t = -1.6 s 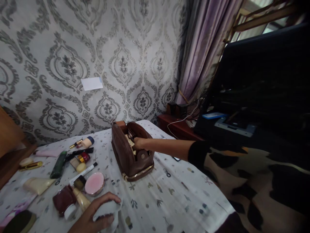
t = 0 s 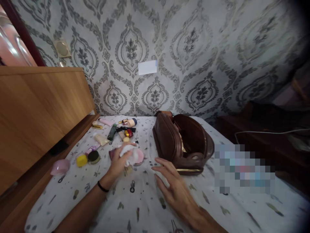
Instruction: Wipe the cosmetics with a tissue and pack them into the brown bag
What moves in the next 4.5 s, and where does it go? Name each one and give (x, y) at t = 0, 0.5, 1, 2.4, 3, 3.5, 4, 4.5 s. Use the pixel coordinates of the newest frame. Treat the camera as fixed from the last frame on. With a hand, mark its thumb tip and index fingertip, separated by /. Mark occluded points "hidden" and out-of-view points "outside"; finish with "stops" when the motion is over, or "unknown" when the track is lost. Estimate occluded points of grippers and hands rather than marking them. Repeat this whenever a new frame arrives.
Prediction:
white tissue: (128, 155) (120, 147) (139, 159) (131, 159) (137, 157) (132, 154) (135, 157) (130, 155)
round pink powder jar: (138, 157) (136, 158) hidden (139, 162) (144, 165) stops
left hand: (133, 149)/(134, 146) (121, 143)/(123, 139) (142, 167)/(143, 153) (135, 150)/(137, 151) (143, 170)/(143, 149) (138, 158)/(139, 149) (146, 173)/(141, 149) (137, 155)/(140, 150)
right hand: (159, 175)/(152, 170) (134, 168)/(138, 151) (140, 168)/(138, 156) (139, 167)/(139, 164) (149, 161)/(145, 163) (148, 162)/(145, 164) (147, 163)/(142, 161) (146, 166)/(143, 160)

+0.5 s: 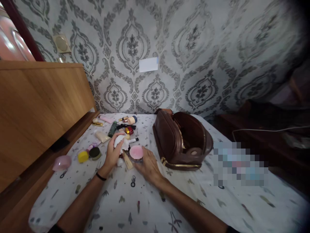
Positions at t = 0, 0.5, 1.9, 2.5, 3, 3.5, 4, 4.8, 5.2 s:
white tissue: (121, 143) (139, 154) (132, 154) (138, 152) (133, 150) (136, 152) (132, 150) (132, 152) (145, 158)
round pink powder jar: (136, 153) hidden (140, 157) (145, 160) (143, 158) (145, 157) (145, 158) (143, 159) (152, 163)
left hand: (123, 138)/(124, 135) (142, 162)/(143, 148) (136, 146)/(138, 147) (145, 165)/(144, 145) (139, 153)/(140, 145) (147, 167)/(142, 145) (138, 150)/(141, 146) (138, 152)/(144, 148) (145, 166)/(153, 154)
right hand: (135, 163)/(139, 147) (141, 163)/(139, 152) (141, 162)/(140, 159) (150, 155)/(145, 158) (149, 157)/(145, 159) (148, 157)/(143, 156) (147, 160)/(144, 155) (144, 159)/(140, 157) (154, 152)/(148, 152)

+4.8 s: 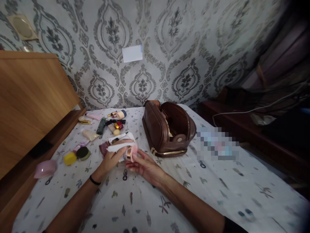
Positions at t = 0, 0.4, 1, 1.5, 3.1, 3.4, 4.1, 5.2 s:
white tissue: (120, 147) (134, 151) (128, 150) (123, 150) (132, 153) (132, 155) (128, 158) (112, 142)
round pink powder jar: (132, 153) (141, 155) (142, 144) (151, 138) hidden hidden hidden (174, 125)
left hand: (126, 146)/(133, 141) (134, 158)/(141, 146) (128, 155)/(135, 156) (123, 151)/(128, 151) (128, 158)/(133, 158) (126, 159)/(131, 158) (127, 158)/(131, 158) (110, 141)/(111, 144)
right hand: (133, 153)/(129, 151) (142, 144)/(137, 145) (149, 142)/(140, 141) (157, 137)/(151, 133) (175, 118)/(170, 118) unknown

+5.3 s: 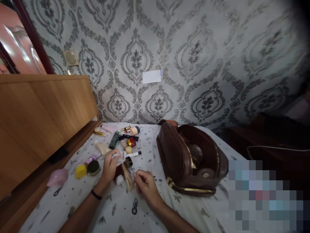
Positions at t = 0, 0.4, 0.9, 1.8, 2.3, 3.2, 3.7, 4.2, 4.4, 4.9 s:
white tissue: (118, 157) (112, 151) (111, 146) (112, 144) (118, 143) (124, 139) (132, 159) (148, 172) (139, 173) (144, 177)
foundation bottle with black cap: (124, 143) (124, 143) (124, 143) (124, 143) (124, 143) (122, 146) (138, 174) (147, 195) (146, 201) (147, 203)
left hand: (117, 157)/(119, 160) (111, 151)/(115, 149) (111, 149)/(113, 140) (113, 146)/(116, 139) (117, 148)/(122, 140) (127, 142)/(123, 136) (133, 165)/(130, 146) (145, 178)/(147, 161) (142, 170)/(144, 174) (140, 176)/(145, 166)
right hand: (132, 171)/(136, 185) (131, 173)/(135, 187) (131, 176)/(135, 187) (131, 176)/(136, 187) (131, 177)/(135, 187) (130, 179)/(134, 188) (144, 162)/(136, 156) (146, 174)/(138, 179) (143, 181)/(136, 186) (148, 179)/(140, 172)

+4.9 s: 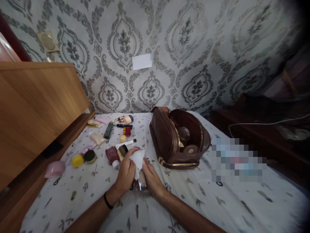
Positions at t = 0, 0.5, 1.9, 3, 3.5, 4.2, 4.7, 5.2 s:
white tissue: (138, 159) (144, 162) (129, 159) (129, 170) (124, 165) (118, 173) (121, 170) (126, 164)
foundation bottle with black cap: (141, 179) (143, 176) (144, 152) (142, 161) (141, 165) stops
left hand: (135, 158)/(139, 149) (138, 165)/(141, 150) (131, 157)/(133, 150) (127, 152)/(129, 148) (128, 151)/(130, 153) (123, 145)/(130, 152) (123, 147)/(126, 155) (129, 152)/(129, 148)
right hand: (141, 159)/(135, 155) (144, 158)/(139, 154) (155, 148)/(150, 149) (137, 166)/(138, 159) (136, 170)/(136, 158) (137, 169)/(139, 158) (138, 168)/(138, 159) (138, 169)/(137, 160)

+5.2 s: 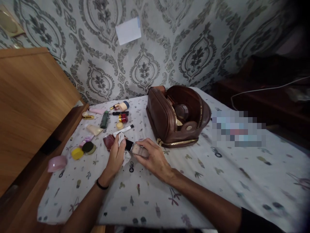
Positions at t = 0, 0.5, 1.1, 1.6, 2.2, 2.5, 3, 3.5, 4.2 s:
white tissue: (124, 150) (127, 160) (125, 151) (125, 147) (130, 137) (130, 137) (133, 139) (142, 149) (141, 148)
foundation bottle with black cap: (137, 149) (138, 152) (138, 147) (138, 145) (135, 149) (135, 150) (137, 149) (137, 142) (140, 145)
left hand: (125, 138)/(126, 135) (127, 141)/(130, 138) (118, 136)/(126, 136) (124, 140)/(128, 135) (123, 142)/(130, 137) (122, 142)/(129, 136) (128, 146)/(134, 139) (136, 155)/(146, 149) (135, 154)/(144, 146)
right hand: (136, 153)/(134, 145) (136, 156)/(135, 150) (136, 151)/(133, 140) (135, 152)/(134, 141) (133, 156)/(130, 145) (136, 155)/(131, 143) (142, 139)/(137, 140) (144, 137)/(139, 135) (142, 142)/(142, 140)

